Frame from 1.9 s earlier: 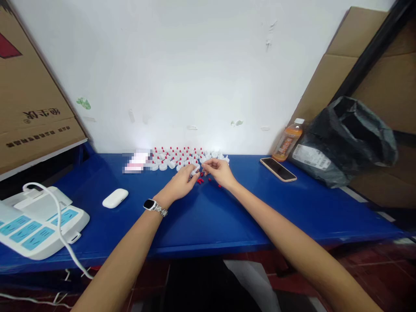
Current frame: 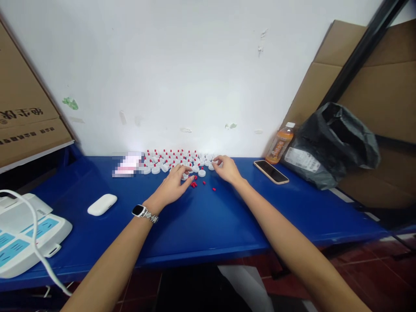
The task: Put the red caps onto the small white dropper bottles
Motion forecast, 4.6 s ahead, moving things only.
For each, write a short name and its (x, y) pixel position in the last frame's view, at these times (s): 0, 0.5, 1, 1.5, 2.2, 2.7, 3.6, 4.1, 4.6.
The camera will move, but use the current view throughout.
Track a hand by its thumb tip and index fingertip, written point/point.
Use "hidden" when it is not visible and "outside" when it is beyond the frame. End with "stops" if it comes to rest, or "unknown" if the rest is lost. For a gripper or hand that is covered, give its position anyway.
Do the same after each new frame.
small white dropper bottle: (185, 176) (186, 175) (194, 174) (195, 175) (193, 175) (193, 173) (190, 171) (183, 178) (184, 176)
small red cap: (214, 189) (214, 189) (209, 181) (204, 172) (195, 170) (195, 169) (190, 167) (183, 171) (183, 171)
left hand: (194, 178)/(193, 172) (197, 177)/(196, 172) (198, 177)/(195, 183) (198, 177)/(195, 183) (197, 177)/(193, 184) (196, 177)/(195, 183) (195, 171)/(194, 177) (182, 170)/(183, 172) (182, 174)/(185, 174)
right hand: (213, 163)/(212, 162) (211, 163)/(211, 163) (209, 185)/(211, 182) (202, 175)/(204, 176) (196, 170)/(197, 170) (195, 170)/(195, 170) (194, 166)/(187, 167) (205, 163)/(203, 169) (215, 164)/(213, 167)

